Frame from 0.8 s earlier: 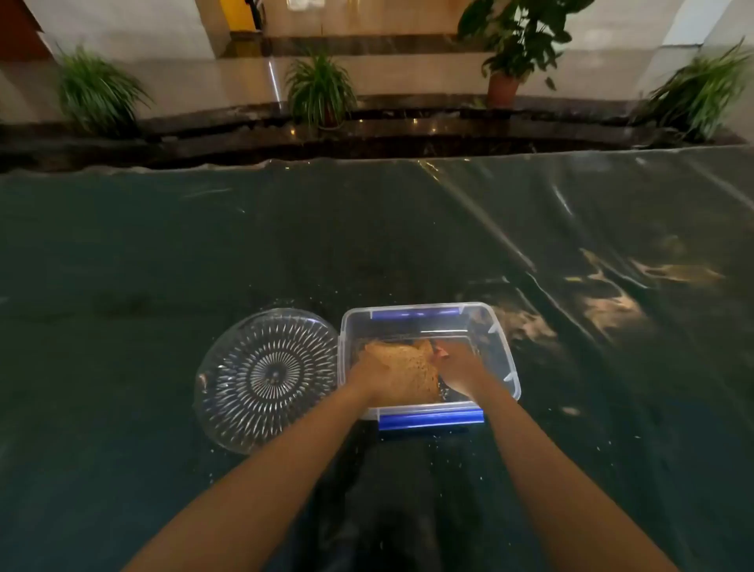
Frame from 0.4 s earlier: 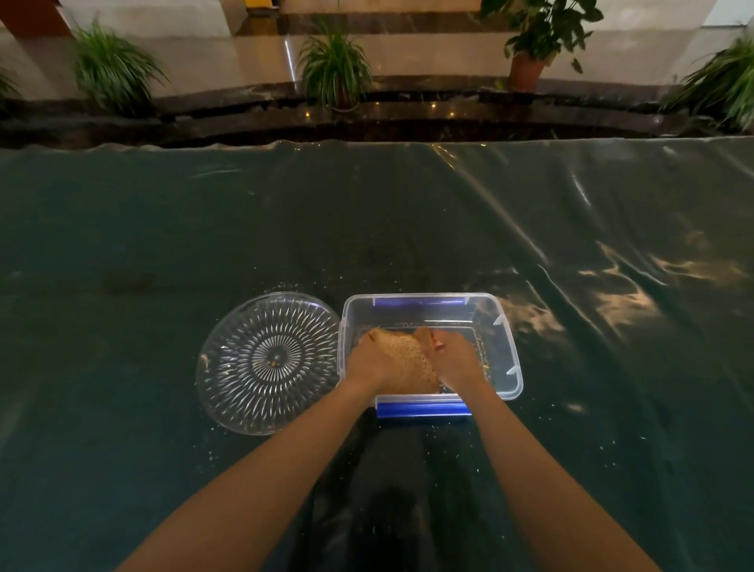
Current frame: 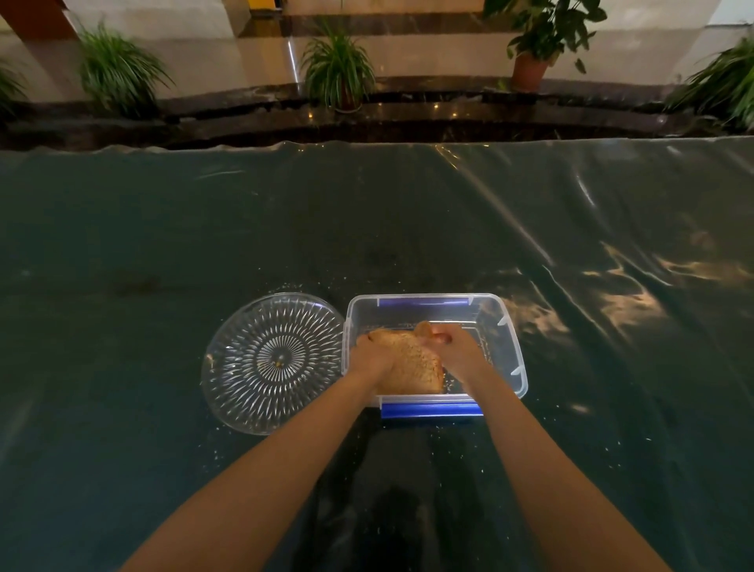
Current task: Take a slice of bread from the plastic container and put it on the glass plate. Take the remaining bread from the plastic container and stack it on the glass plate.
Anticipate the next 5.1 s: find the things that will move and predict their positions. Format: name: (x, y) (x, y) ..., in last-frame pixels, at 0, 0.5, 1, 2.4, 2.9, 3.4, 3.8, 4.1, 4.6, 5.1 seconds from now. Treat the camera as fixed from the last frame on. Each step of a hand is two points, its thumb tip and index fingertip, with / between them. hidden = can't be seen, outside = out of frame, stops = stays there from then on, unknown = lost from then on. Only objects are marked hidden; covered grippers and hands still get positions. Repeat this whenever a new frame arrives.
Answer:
slice of brown bread: (409, 360) (394, 321) (285, 314) (266, 309) stops
stack of brown bread slices: hidden (390, 357) (390, 357) (390, 357) (401, 357) (386, 311) (282, 302) (246, 320) (239, 323) (238, 322)
left hand: (387, 339)/(382, 338) (373, 310)/(366, 305) (264, 303)/(263, 303) (403, 341)/(386, 324) (387, 336)/(386, 343) (372, 304)/(373, 302) (294, 285)/(302, 284) (263, 309)/(269, 308) (250, 321)/(230, 300) (264, 340)/(267, 323)
right hand: (415, 334)/(426, 329) (404, 283)/(402, 276) (304, 284)/(307, 289) (441, 326)/(440, 333) (422, 334)/(419, 344) (426, 280)/(431, 297) (333, 275)/(338, 284) (302, 294)/(313, 298) (301, 315)/(321, 301) (294, 324)/(302, 316)

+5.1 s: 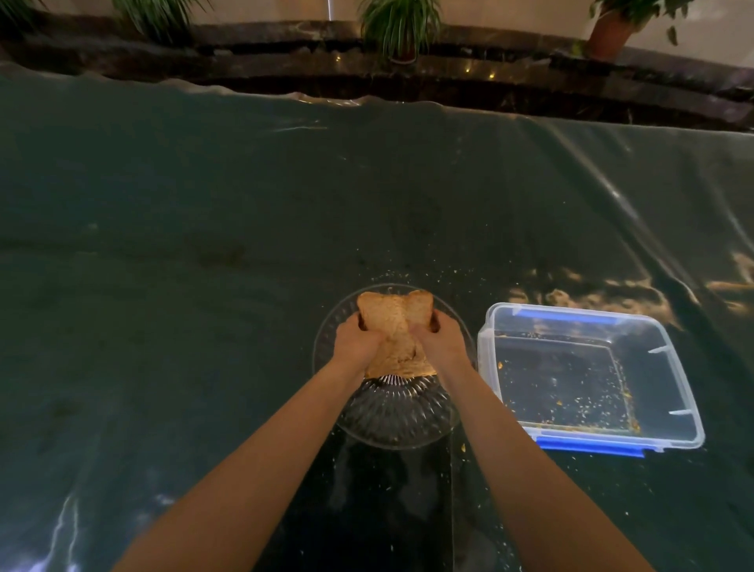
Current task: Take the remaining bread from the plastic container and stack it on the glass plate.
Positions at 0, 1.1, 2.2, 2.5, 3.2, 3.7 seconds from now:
stack of brown bread slices: (397, 334) (392, 339) (393, 354) (392, 357) (393, 369) (393, 371)
left hand: (381, 339)/(376, 317) (375, 342)/(368, 330) (370, 353)/(357, 336) (366, 354)/(354, 327) (369, 375)/(356, 339) (366, 377)/(356, 338)
right hand: (414, 324)/(417, 314) (411, 328)/(422, 313) (415, 346)/(426, 335) (415, 349)/(428, 334) (420, 369)/(427, 362) (419, 371)/(424, 368)

